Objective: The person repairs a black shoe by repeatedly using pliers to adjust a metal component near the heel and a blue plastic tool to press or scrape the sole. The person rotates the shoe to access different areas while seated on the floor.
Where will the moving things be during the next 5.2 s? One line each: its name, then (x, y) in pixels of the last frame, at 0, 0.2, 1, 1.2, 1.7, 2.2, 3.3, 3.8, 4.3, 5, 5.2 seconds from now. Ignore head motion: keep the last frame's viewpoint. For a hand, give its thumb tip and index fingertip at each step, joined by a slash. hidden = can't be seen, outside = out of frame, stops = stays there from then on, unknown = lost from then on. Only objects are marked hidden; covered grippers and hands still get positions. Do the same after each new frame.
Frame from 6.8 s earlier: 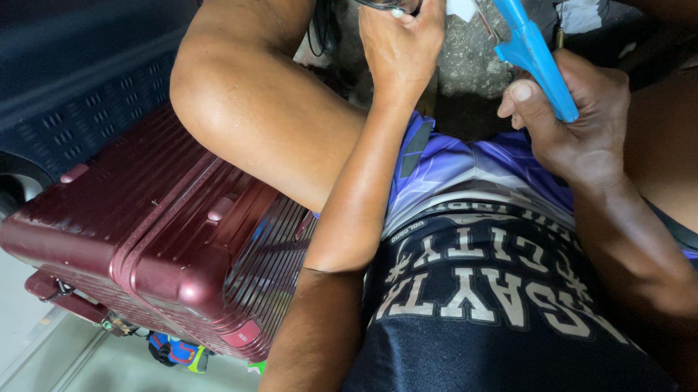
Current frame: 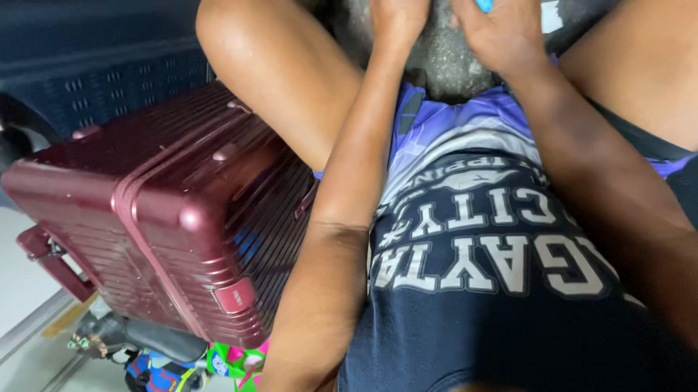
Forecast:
black high-heeled shoe: hidden hidden (297, 27) outside outside outside outside outside outside (291, 27) (302, 32)
blue plastic hacksaw: (484, 5) (528, 56) (669, 33) (686, 30) (662, 49) outside (602, 107) stops
red and black pliers: hidden hidden hidden hidden hidden hidden hidden hidden hidden (678, 118) (502, 173)
right hand: outside/(465, 20) outside/(482, 22) (671, 21)/(671, 43) (670, 48)/(678, 67) (624, 75)/(656, 83) (680, 54)/(678, 42) (536, 47)/(538, 54) outside/(563, 9) (501, 64)/(487, 68) outside (530, 193)/(482, 199)

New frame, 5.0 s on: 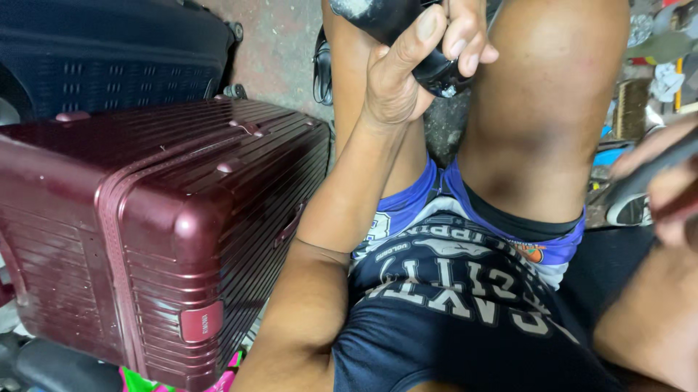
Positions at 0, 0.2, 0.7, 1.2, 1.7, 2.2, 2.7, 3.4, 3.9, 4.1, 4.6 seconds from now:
black high-heeled shoe: (398, 22) (401, 30) (400, 38) (405, 53) (393, 35) (390, 35) (395, 33) (411, 46) (404, 46) (408, 51) (384, 39)
red and black pliers: (660, 174) (533, 194) (468, 188) (448, 235) (449, 162) (455, 150) (461, 143) (461, 132) (455, 131) (459, 139) (458, 141)
left hand: (428, 17)/(456, 47) (432, 24)/(454, 53) (420, 26)/(436, 48) (385, 27)/(419, 55) (413, 27)/(430, 49) (417, 24)/(437, 52) (427, 19)/(442, 35) (408, 15)/(431, 42) (397, 19)/(427, 38) (397, 23)/(425, 37) (414, 29)/(432, 51)
right hand: outside/(678, 134) (558, 213)/(509, 216) (487, 209)/(483, 214) (450, 268)/(456, 236) (470, 201)/(454, 215) (481, 180)/(436, 172) (494, 156)/(434, 150) (491, 143)/(440, 139) (485, 153)/(431, 144) (488, 158)/(432, 149) (491, 153)/(452, 168)

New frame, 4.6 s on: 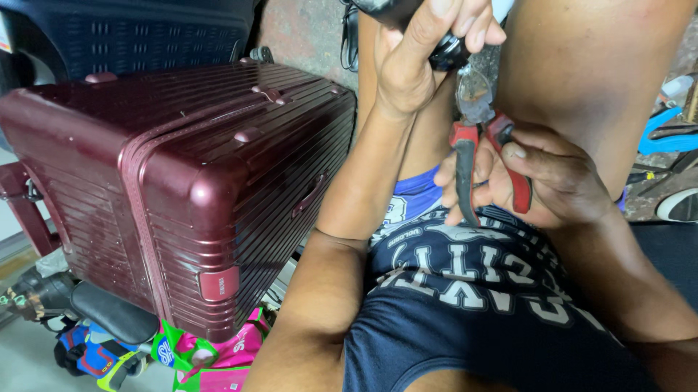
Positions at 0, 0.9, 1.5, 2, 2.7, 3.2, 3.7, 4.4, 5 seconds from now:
black high-heeled shoe: (406, 15) (418, 23) (417, 21) (423, 21) (430, 24) (430, 24) (436, 26) (424, 21) (452, 32)
red and black pliers: (480, 131) (482, 118) (485, 121) (490, 120) (470, 139) (479, 125) (482, 123) (484, 117) (492, 123)
left hand: (441, 5)/(460, 30) (418, 4)/(459, 28) (465, 18)/outside (453, 19)/outside (462, 19)/outside outside/(463, 24) (420, 6)/outside (459, 29)/outside (451, 15)/outside
right hand: (515, 147)/(471, 160) (507, 132)/(497, 173) (518, 132)/(472, 153) (515, 130)/(501, 169) (490, 149)/(474, 174) (499, 161)/(452, 154) (509, 143)/(478, 174) (510, 134)/(460, 153) (516, 139)/(498, 166)

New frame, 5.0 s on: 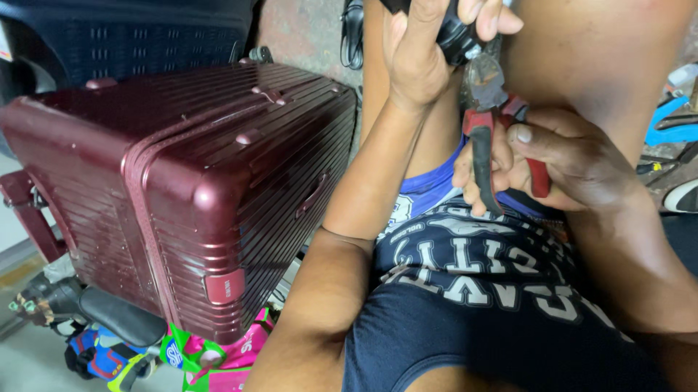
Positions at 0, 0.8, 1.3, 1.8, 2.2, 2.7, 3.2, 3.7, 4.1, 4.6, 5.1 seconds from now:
black high-heeled shoe: (449, 26) (448, 25) (449, 24) (433, 21) (427, 21) (411, 22) (395, 25) (438, 24) (443, 28) (449, 29) (472, 42)
red and black pliers: (492, 117) (478, 135) (483, 111) (482, 116) (485, 116) (492, 117) (502, 112) (495, 127) (494, 129) (499, 130) (509, 128)
left hand: (449, 8)/outside outside/(461, 13) outside/(463, 17) (420, 7)/(457, 10) (449, 19)/outside (425, 19)/(452, 8) (424, 24)/(463, 28) (418, 0)/outside (432, 7)/(462, 20) (434, 14)/(458, 23) outside/(491, 21)
right hand: (517, 132)/(499, 160) (498, 155)/(479, 184) (512, 136)/(480, 171) (511, 132)/(480, 173) (513, 133)/(464, 145) (497, 135)/(471, 161) (500, 130)/(471, 161) (505, 160)/(475, 174) (506, 159)/(487, 185) (514, 156)/(497, 188) (528, 141)/(477, 154)

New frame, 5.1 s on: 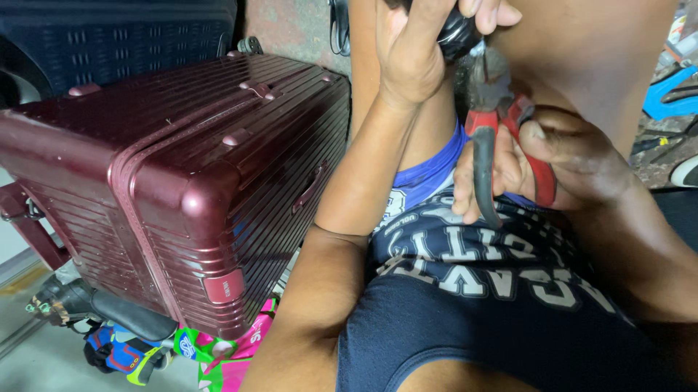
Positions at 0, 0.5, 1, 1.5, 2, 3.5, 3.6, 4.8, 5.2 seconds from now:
black high-heeled shoe: (452, 26) (443, 70) (432, 76) (436, 70) (422, 57) (425, 62) (422, 63) (429, 68) (419, 68)
red and black pliers: (496, 118) (491, 144) (483, 153) stops
left hand: outside/(472, 1) (449, 38)/(464, 58) (434, 50)/(446, 80) (443, 52)/(451, 77) (453, 38)/(459, 77) (441, 45)/(455, 80) (441, 47)/(456, 80) (442, 54)/(456, 78) (435, 54)/(457, 80)
right hand: (517, 131)/(465, 145) (525, 167)/(508, 199) (502, 166)/(507, 208) (506, 160)/(506, 207) (503, 157)/(510, 197) (488, 176)/(504, 204) (487, 173)/(505, 203) (476, 172)/(496, 211) (475, 171)/(490, 203)

